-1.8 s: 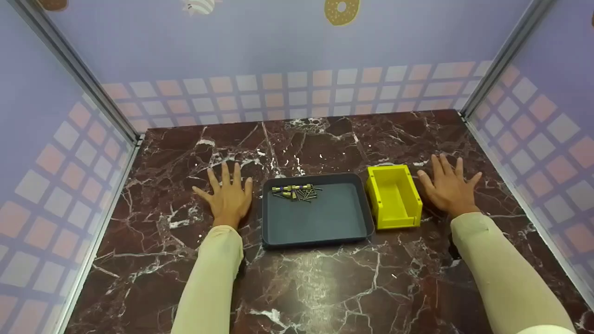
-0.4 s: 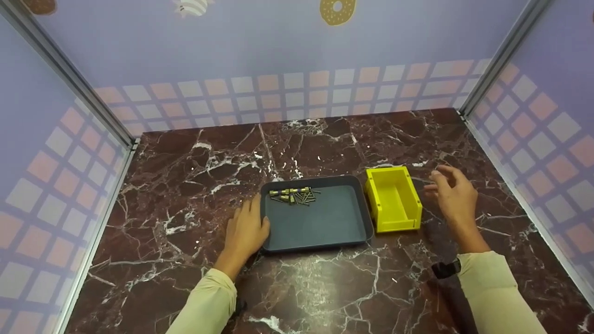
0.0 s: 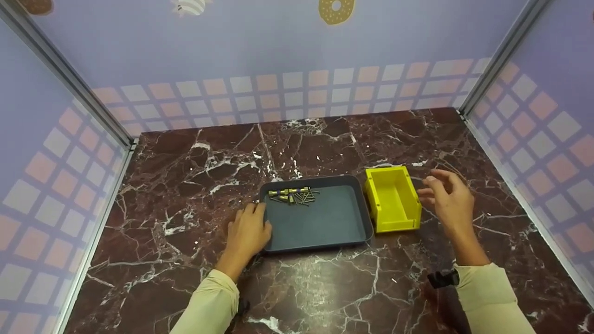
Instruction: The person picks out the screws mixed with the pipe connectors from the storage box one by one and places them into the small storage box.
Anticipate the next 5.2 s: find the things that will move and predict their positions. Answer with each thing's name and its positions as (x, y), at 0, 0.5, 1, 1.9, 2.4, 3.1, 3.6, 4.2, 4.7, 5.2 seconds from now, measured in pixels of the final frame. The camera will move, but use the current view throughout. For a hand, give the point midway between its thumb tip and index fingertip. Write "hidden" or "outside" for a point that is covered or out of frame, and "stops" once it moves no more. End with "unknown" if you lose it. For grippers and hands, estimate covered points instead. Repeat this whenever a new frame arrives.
right hand: (426, 169) (417, 176) (410, 182) (384, 193) (363, 191) (343, 192) (340, 193) (335, 194) (335, 193) (329, 191)

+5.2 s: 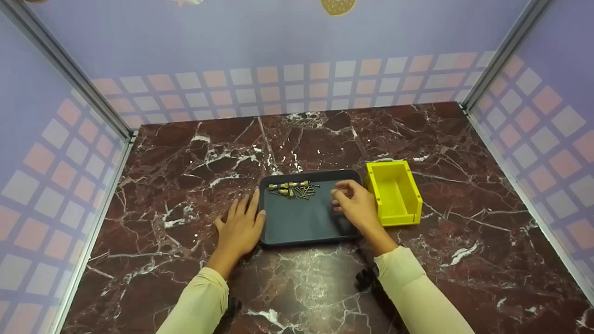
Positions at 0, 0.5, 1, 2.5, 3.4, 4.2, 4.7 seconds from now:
thin dark screw: (315, 186) (315, 186) (315, 186) (315, 186) (315, 187) (319, 182) (326, 177)
right hand: (330, 185) (323, 180) (317, 180) (314, 184) (314, 191) (318, 186) (325, 181)

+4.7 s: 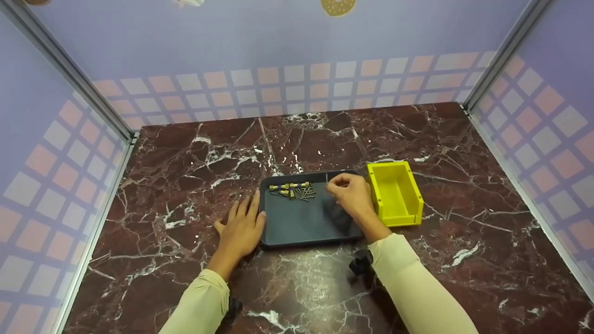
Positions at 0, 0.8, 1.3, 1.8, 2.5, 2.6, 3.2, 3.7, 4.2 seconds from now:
thin dark screw: (327, 178) (366, 166) (383, 171) (384, 174) (384, 174) (384, 174) hidden hidden hidden
right hand: (325, 182) (361, 169) (378, 173) (379, 177) (379, 177) (379, 178) (378, 177) (380, 176) (379, 169)

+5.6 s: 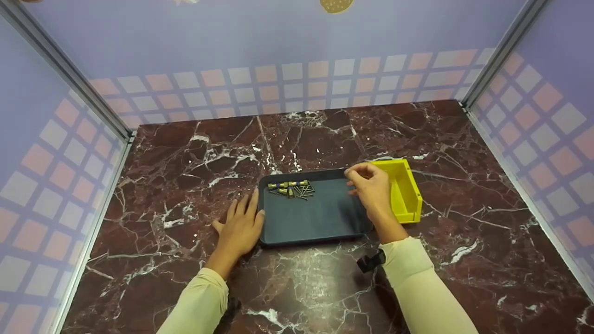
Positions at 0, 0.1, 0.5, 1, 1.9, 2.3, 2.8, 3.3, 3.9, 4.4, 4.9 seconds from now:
right hand: (344, 168) (341, 168) (333, 171) (326, 174) (317, 180) (316, 181) (314, 183) (312, 185) stops

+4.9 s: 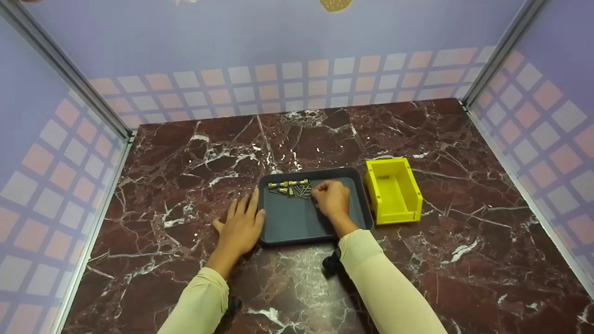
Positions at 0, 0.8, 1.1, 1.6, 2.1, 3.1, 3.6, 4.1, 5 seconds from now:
thin dark screw: (311, 191) (313, 187) (314, 185) (315, 183) (327, 179) (375, 170) (386, 173) (388, 174) (385, 179)
right hand: (311, 188) (313, 183) (316, 180) (319, 179) (332, 175) (379, 167) (390, 170) stops

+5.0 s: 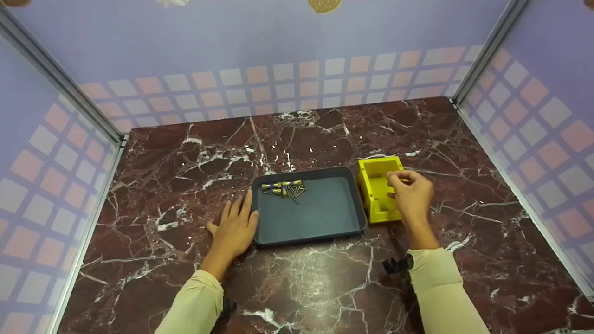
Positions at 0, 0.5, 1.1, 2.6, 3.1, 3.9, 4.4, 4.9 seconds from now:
right hand: (385, 170) (378, 172) (364, 168) (316, 165) (310, 170) (306, 177) (304, 179) (302, 180)

